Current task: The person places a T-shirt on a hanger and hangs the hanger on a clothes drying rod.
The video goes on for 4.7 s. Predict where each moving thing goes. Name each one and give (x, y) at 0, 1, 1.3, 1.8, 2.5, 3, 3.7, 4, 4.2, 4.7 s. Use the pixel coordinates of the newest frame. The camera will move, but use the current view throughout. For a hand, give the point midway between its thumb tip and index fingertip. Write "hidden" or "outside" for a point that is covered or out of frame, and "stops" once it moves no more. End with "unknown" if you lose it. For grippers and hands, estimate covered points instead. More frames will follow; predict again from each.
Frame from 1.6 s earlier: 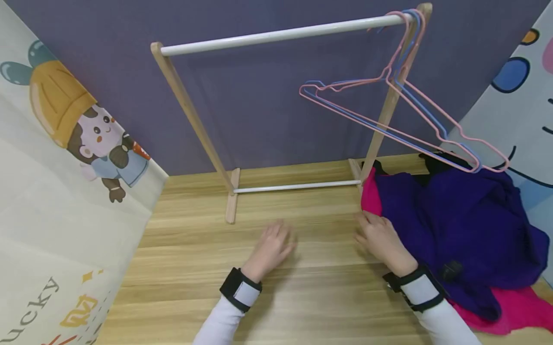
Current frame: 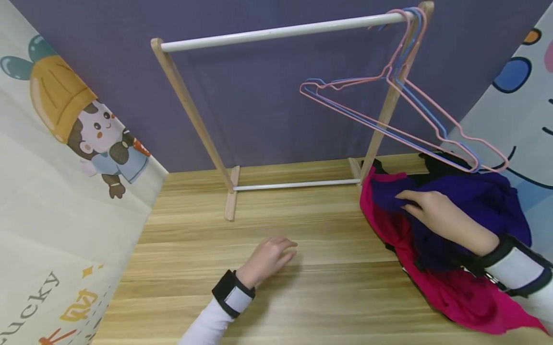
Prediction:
purple T-shirt: (462, 213) (433, 235) (416, 242) (401, 247) (391, 214) (359, 211) (302, 202) (270, 235) (278, 231) (299, 221)
left hand: (299, 252) (323, 216) (334, 208) (319, 196) (297, 173) (268, 161) (213, 146) (191, 149) (197, 156) (233, 172)
right hand: (405, 204) (367, 196) (351, 197) (348, 208) (373, 246) (338, 242) (295, 215) (294, 224) (310, 218) (338, 205)

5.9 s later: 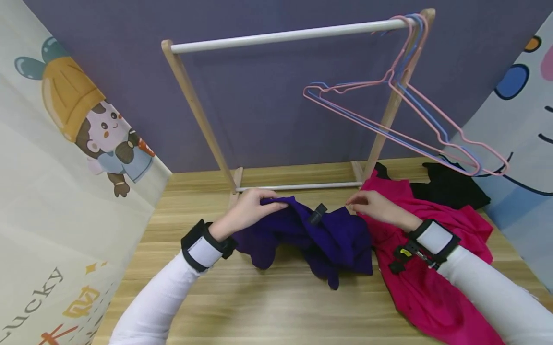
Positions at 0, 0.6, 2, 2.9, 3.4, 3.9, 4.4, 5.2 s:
pink wire hanger: (391, 110) (390, 110) (380, 95) (404, 187) (404, 189) (401, 192) (377, 199) (346, 197)
left hand: (289, 205) (286, 205) (281, 199) (272, 202) (273, 203) (275, 202) (285, 204) (301, 196)
right hand: (353, 205) (423, 110) (406, 87) (437, 168) (439, 176) (431, 184) (405, 190) (368, 192)

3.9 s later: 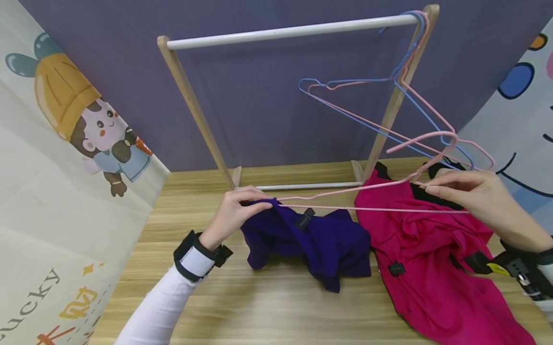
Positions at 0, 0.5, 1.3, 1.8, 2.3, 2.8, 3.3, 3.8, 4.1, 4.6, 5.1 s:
purple T-shirt: (309, 240) (312, 242) (315, 241) (311, 240) (307, 240) (304, 237) (298, 234) (296, 233) (296, 233) (300, 232) (310, 230)
pink wire hanger: (402, 194) (377, 201) (345, 199) (326, 200) (318, 200) (305, 195) (298, 188) (291, 185) (280, 183) (264, 190) (271, 194)
left hand: (273, 203) (283, 206) (300, 198) (313, 196) (315, 194) (301, 184) (294, 179) (287, 178) (279, 176) (265, 187) (271, 193)
right hand: (434, 186) (406, 192) (368, 194) (348, 198) (338, 200) (344, 203) (324, 253) (322, 269) (339, 254) (371, 226) (394, 215)

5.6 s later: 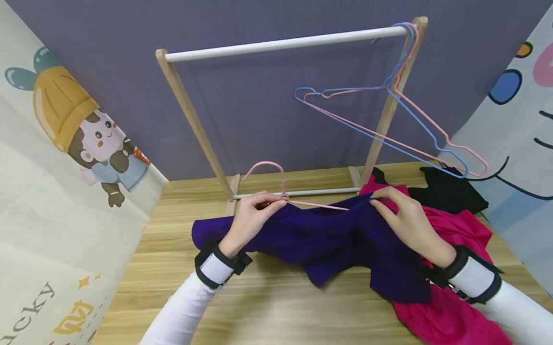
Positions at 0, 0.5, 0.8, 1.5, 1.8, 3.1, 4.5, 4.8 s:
purple T-shirt: (315, 238) (314, 239) (315, 238) (316, 242) (314, 239) (311, 245) (242, 180) (238, 180)
pink wire hanger: (287, 203) (287, 202) (290, 200) (301, 203) (312, 196) (291, 193) (210, 82) (208, 90)
left hand: (287, 203) (287, 200) (289, 198) (302, 201) (289, 204) (268, 176) (225, 196) (222, 202)
right hand: (377, 204) (364, 210) (359, 212) (341, 210) (351, 203) (358, 266) (239, 157) (234, 155)

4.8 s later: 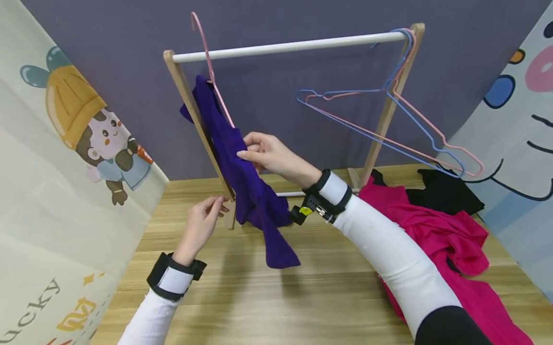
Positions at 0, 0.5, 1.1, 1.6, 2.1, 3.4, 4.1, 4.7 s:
purple T-shirt: (242, 177) (236, 181) (230, 183) (235, 183) (238, 179) stops
pink wire hanger: (215, 90) (215, 105) (208, 111) stops
magenta T-shirt: (436, 245) (436, 245) (436, 245) (436, 245) (436, 245) (426, 256) (419, 263) (394, 248)
left hand: (226, 199) (227, 207) (231, 215) (245, 226) (255, 234) (278, 250) (305, 262) (316, 257)
right hand: (240, 153) (240, 162) (240, 171) (267, 182) (332, 209) (405, 270) (401, 236) (397, 193)

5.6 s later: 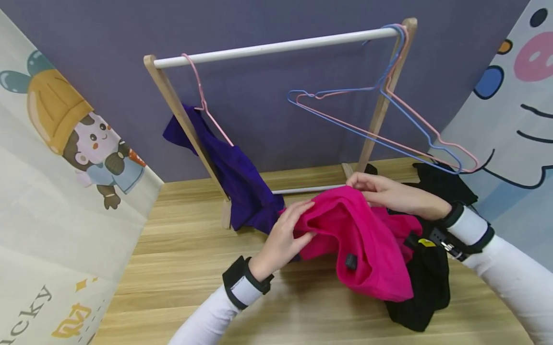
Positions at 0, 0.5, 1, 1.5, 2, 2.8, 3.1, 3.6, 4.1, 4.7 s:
magenta T-shirt: (359, 240) (355, 242) (343, 248) (345, 237) (341, 231) (335, 223) (329, 215) (326, 188) hidden hidden
left hand: (318, 221) (308, 220) (303, 215) (302, 213) (293, 212) (267, 212) (254, 210) (237, 197) (220, 186) (199, 187)
right hand: (354, 195) (355, 205) (356, 230) (339, 272) (342, 247) (371, 204) (367, 192) (372, 154) (380, 139) (373, 149)

